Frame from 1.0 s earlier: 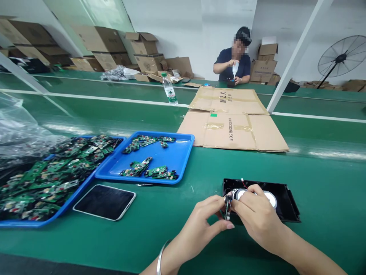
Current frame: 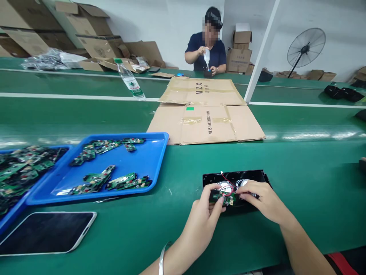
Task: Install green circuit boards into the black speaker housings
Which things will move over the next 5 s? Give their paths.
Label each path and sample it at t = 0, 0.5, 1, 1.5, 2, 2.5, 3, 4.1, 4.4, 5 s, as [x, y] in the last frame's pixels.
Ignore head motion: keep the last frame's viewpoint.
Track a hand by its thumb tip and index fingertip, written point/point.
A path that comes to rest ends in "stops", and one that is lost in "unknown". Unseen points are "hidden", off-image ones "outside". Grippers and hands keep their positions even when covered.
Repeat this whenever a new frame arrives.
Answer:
green circuit board: [224, 199] [222, 193] [226, 195] [232, 196] [225, 193] [217, 190] [226, 194] [234, 194] [230, 194] [223, 192]
left hand: [224, 197]/[223, 190] [225, 196]/[218, 178] [225, 197]/[221, 174] [226, 203]/[238, 188] [223, 205]/[239, 192] [218, 194]/[218, 183] [221, 196]/[224, 177] [223, 202]/[236, 187] [227, 202]/[238, 196] [223, 198]/[227, 188]
right hand: [242, 194]/[236, 195] [235, 194]/[237, 193] [234, 197]/[233, 201] [234, 198]/[230, 191] [231, 200]/[232, 205] [242, 186]/[239, 182] [232, 198]/[230, 201] [232, 197]/[231, 195] [232, 197]/[229, 197] [240, 194]/[240, 179]

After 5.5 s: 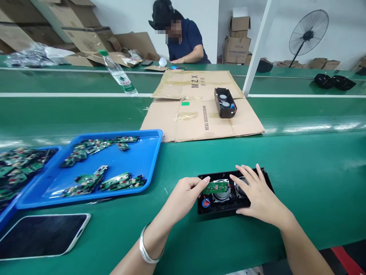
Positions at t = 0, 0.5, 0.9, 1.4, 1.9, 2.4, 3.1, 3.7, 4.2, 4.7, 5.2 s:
black speaker housing: [235, 191] [283, 163] [310, 173] [301, 167] stops
green circuit board: [216, 187] [269, 142] [318, 144] [316, 149] stops
black speaker housing: [225, 102] [225, 102] [226, 101] [228, 125] [227, 184] [227, 188] [224, 186] stops
green circuit board: hidden hidden hidden hidden hidden [111, 182] [163, 211] [163, 203] [165, 201] [172, 204] [165, 208]
left hand: [211, 178]/[198, 196] [216, 141]/[214, 139] [230, 118]/[229, 110] [225, 139]/[221, 139] [157, 172]/[163, 169] [119, 176]/[117, 176] [157, 195]/[162, 193] [156, 190]/[159, 188] [160, 192]/[165, 177] [172, 188]/[184, 187] [190, 201]/[204, 202]
right hand: [234, 210]/[229, 177] [274, 168]/[285, 156] [288, 156]/[295, 151] [259, 164]/[256, 151] [226, 195]/[231, 201] [185, 204]/[179, 190] [184, 200]/[182, 205] [177, 218]/[178, 223] [186, 209]/[187, 216] [185, 212]/[186, 226] [185, 216]/[188, 227]

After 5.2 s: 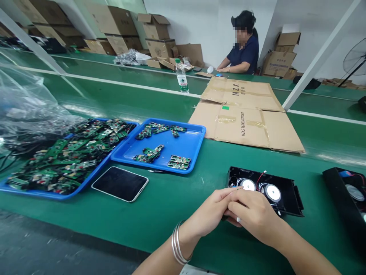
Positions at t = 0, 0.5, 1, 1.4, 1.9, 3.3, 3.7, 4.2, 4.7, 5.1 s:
green circuit board: [218, 192] [214, 193] [216, 189] [223, 182] [230, 190] [233, 188] [227, 219] [252, 200] [251, 193] [251, 192]
left hand: [242, 193]/[251, 199] [221, 181]/[229, 179] [215, 175]/[224, 177] [224, 186]/[222, 177] [233, 196]/[231, 185] [224, 190]/[226, 189] [230, 230]/[234, 202] [263, 208]/[253, 192] [254, 197]/[252, 185] [256, 195]/[253, 183]
right hand: [233, 205]/[233, 216] [247, 185]/[243, 181] [243, 186]/[238, 190] [254, 187]/[252, 191] [241, 193]/[244, 206] [239, 193]/[237, 203] [253, 198]/[250, 190] [276, 201]/[270, 206] [263, 195]/[258, 198] [263, 194]/[259, 197]

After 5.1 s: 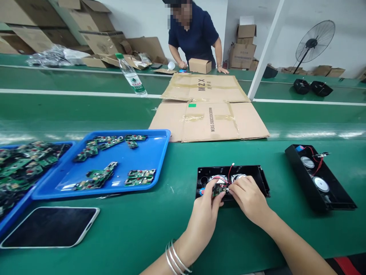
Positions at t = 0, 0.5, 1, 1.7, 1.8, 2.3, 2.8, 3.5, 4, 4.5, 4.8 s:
green circuit board: [220, 190] [222, 191] [221, 192] [214, 185] [214, 184] [220, 189] [222, 192] [223, 196] [221, 193] [225, 196] [223, 196]
left hand: [223, 192]/[222, 180] [224, 196]/[227, 185] [222, 194]/[229, 189] [217, 189]/[214, 175] [217, 188]/[214, 175] [220, 194]/[220, 182] [222, 198]/[226, 186] [223, 199]/[230, 192] [223, 195]/[225, 187] [221, 190]/[219, 202] [213, 184]/[221, 193]
right hand: [231, 189]/[229, 193] [229, 191]/[230, 197] [228, 190]/[226, 187] [235, 181]/[232, 174] [239, 179]/[239, 176] [231, 191]/[232, 198] [230, 191]/[232, 198] [228, 195]/[229, 191] [229, 195]/[229, 184] [238, 194]/[236, 172] [233, 209]/[230, 176]

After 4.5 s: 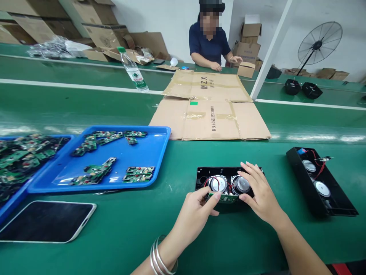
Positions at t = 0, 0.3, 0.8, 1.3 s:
black speaker housing: [231, 186] [232, 187] [237, 179] [283, 171]
green circuit board: [224, 198] [223, 197] [225, 185] [275, 164]
left hand: [221, 192]/[218, 203] [213, 185]/[221, 194] [209, 187]/[211, 181] [227, 207]/[224, 207]
right hand: [237, 196]/[237, 173] [232, 210]/[230, 177] [237, 198]/[243, 174] [274, 172]/[288, 169]

